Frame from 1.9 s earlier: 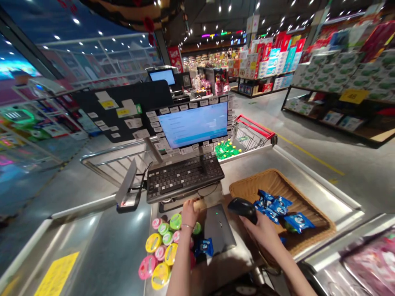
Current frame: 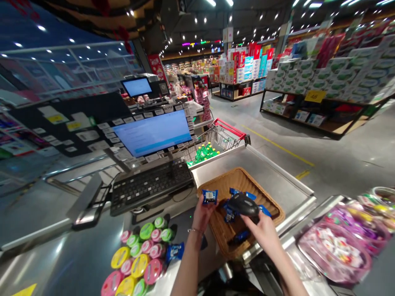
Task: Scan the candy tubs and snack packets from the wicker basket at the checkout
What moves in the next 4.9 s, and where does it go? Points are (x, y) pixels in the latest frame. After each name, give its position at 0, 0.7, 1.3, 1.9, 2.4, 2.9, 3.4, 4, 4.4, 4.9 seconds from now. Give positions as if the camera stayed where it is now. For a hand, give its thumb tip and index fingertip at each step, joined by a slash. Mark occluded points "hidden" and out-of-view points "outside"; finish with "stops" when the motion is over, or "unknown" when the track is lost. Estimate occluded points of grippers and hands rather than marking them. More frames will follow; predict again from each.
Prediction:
black handheld barcode scanner: (244, 206) (224, 219) (213, 218) (194, 226) (239, 207) (261, 205) (255, 202) (219, 215) (215, 216) (195, 222)
blue snack packet: (210, 197) (202, 208) (170, 221) (149, 251) (143, 254) stops
blue snack packet: hidden hidden hidden hidden hidden hidden (228, 196) (196, 201) (191, 204) (148, 245)
left hand: (203, 195)/(209, 192) (193, 207)/(202, 201) (164, 225)/(163, 218) (150, 245)/(142, 239) (208, 206)/(204, 195) (230, 214)/(231, 202) (226, 194)/(223, 197) (190, 205)/(189, 208) (185, 208)/(184, 211) (139, 244)/(140, 246)
right hand: (243, 214)/(243, 213) (224, 229)/(232, 236) (210, 229)/(215, 221) (192, 236)/(198, 227) (236, 215)/(240, 210) (258, 210)/(260, 207) (254, 208)/(254, 208) (221, 224)/(222, 224) (216, 225)/(218, 225) (193, 230)/(198, 226)

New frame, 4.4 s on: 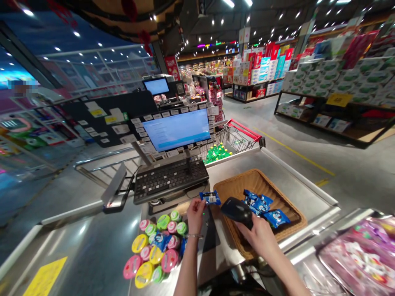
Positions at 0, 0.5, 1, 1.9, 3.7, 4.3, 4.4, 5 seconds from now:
black handheld barcode scanner: (237, 211) (215, 215) (195, 223) (272, 200) (258, 200) (225, 216) (220, 220) (218, 221)
blue snack packet: (210, 197) (168, 232) (151, 249) stops
blue snack packet: hidden hidden hidden (246, 206) (223, 191) (201, 206) (197, 208) (196, 207)
left hand: (205, 201)/(203, 204) (161, 230)/(160, 232) (145, 253)/(147, 246) (245, 196)/(246, 192) (223, 197)/(221, 193) (195, 207)/(199, 208) (192, 209)/(195, 209) (191, 208)/(193, 208)
right hand: (239, 220)/(239, 220) (214, 222)/(217, 219) (194, 230)/(198, 225) (270, 206)/(271, 209) (256, 207)/(258, 209) (225, 225)/(227, 226) (222, 229)/(224, 232) (220, 230)/(222, 232)

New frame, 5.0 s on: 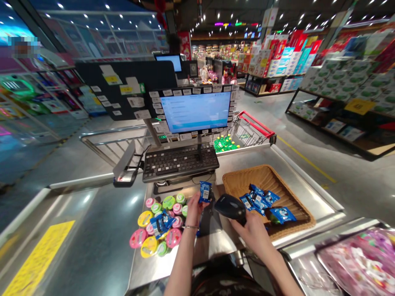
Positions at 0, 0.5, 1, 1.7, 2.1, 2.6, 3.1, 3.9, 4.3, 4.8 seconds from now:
black handheld barcode scanner: (231, 208) (233, 204) (212, 208) (248, 198) (305, 203) (321, 204) (281, 198) (250, 204) (249, 202) (225, 205)
blue snack packet: (206, 192) (200, 193) (149, 210) (154, 210) stops
blue snack packet: hidden hidden hidden hidden hidden (256, 191) (238, 178) (221, 188) (217, 187) (160, 210)
left hand: (201, 192)/(203, 192) (196, 194)/(198, 193) (152, 212)/(146, 211) (209, 191)/(210, 187) (256, 196)/(255, 189) (259, 200)/(255, 187) (243, 174)/(238, 177) (222, 184)/(218, 185) (218, 185)/(214, 186) (167, 205)/(158, 210)
right hand: (233, 217)/(234, 219) (231, 212)/(236, 195) (210, 218)/(214, 209) (245, 205)/(247, 213) (299, 207)/(295, 218) (317, 208)/(311, 217) (281, 205)/(278, 208) (249, 213)/(250, 218) (247, 211)/(248, 212) (224, 213)/(227, 209)

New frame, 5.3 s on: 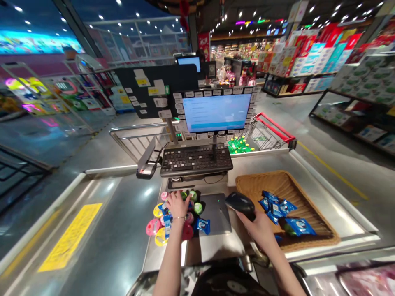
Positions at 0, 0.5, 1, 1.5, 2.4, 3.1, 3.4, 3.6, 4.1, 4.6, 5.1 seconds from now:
black handheld barcode scanner: (240, 204) (305, 209) (335, 220) (317, 212) (265, 213) (249, 207) (238, 207) (237, 207) (267, 202) (332, 217) (330, 215)
blue snack packet: hidden hidden (274, 191) (273, 188) (237, 195) (192, 198) (180, 212) stops
blue snack packet: hidden hidden hidden hidden hidden hidden hidden hidden hidden (280, 191) (282, 180)
left hand: (189, 195)/(181, 192) (265, 191)/(263, 185) (275, 211)/(277, 197) (276, 197)/(272, 184) (240, 200)/(238, 188) (198, 201)/(190, 194) (185, 214)/(175, 208) (186, 216)/(172, 209) (221, 195)/(210, 181) (273, 192)/(274, 185) (280, 185)/(276, 182)
right hand: (238, 211)/(241, 214) (301, 216)/(299, 220) (331, 227)/(325, 231) (316, 220)/(310, 220) (267, 224)/(268, 228) (249, 216)/(251, 218) (237, 215)/(240, 219) (236, 214)/(240, 217) (267, 211)/(267, 214) (330, 223)/(322, 226) (328, 220)/(322, 224)

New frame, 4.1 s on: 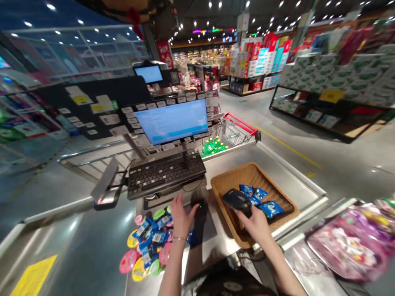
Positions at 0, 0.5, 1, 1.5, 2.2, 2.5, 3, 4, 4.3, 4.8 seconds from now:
black handheld barcode scanner: (238, 201) (288, 199) (287, 197) (241, 202) (211, 216) (212, 216) (211, 215) (254, 201) (278, 200) (285, 196)
blue snack packet: hidden (251, 185) (251, 174) (215, 186) (193, 203) (193, 203) (161, 219) (147, 234) hidden hidden
left hand: (197, 205)/(183, 194) (247, 187)/(248, 180) (252, 178)/(248, 176) (210, 185)/(214, 186) (190, 201)/(194, 203) (191, 201)/(195, 202) (166, 220)/(162, 221) (228, 194)/(227, 190) (250, 190)/(246, 185) (251, 192)/(248, 185)
right hand: (238, 210)/(240, 211) (286, 205)/(284, 209) (285, 202)/(283, 207) (244, 212)/(242, 210) (217, 225)/(217, 220) (217, 226)/(218, 222) (214, 224)/(217, 224) (254, 210)/(256, 211) (277, 207)/(277, 211) (285, 202)/(285, 207)

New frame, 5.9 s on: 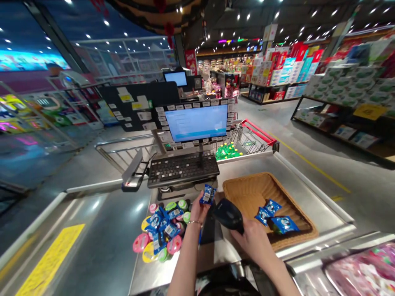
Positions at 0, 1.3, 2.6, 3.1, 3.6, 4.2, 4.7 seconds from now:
black handheld barcode scanner: (228, 214) (217, 212) (314, 209) (261, 205) (240, 208) (240, 205) (218, 210)
blue snack packet: (208, 195) (167, 215) hidden hidden hidden hidden hidden
blue snack packet: (285, 224) (285, 224) (280, 201) (232, 189) (219, 191) (213, 190) (168, 216)
left hand: (204, 191)/(209, 190) (173, 214)/(165, 211) (286, 201)/(284, 197) (233, 183)/(239, 183) (218, 185)/(224, 184) (211, 186)/(215, 185) (177, 219)/(176, 214)
right hand: (235, 227)/(232, 217) (220, 220)/(221, 218) (313, 215)/(310, 221) (265, 213)/(263, 213) (243, 219)/(243, 216) (240, 215)/(241, 216) (220, 217)/(221, 216)

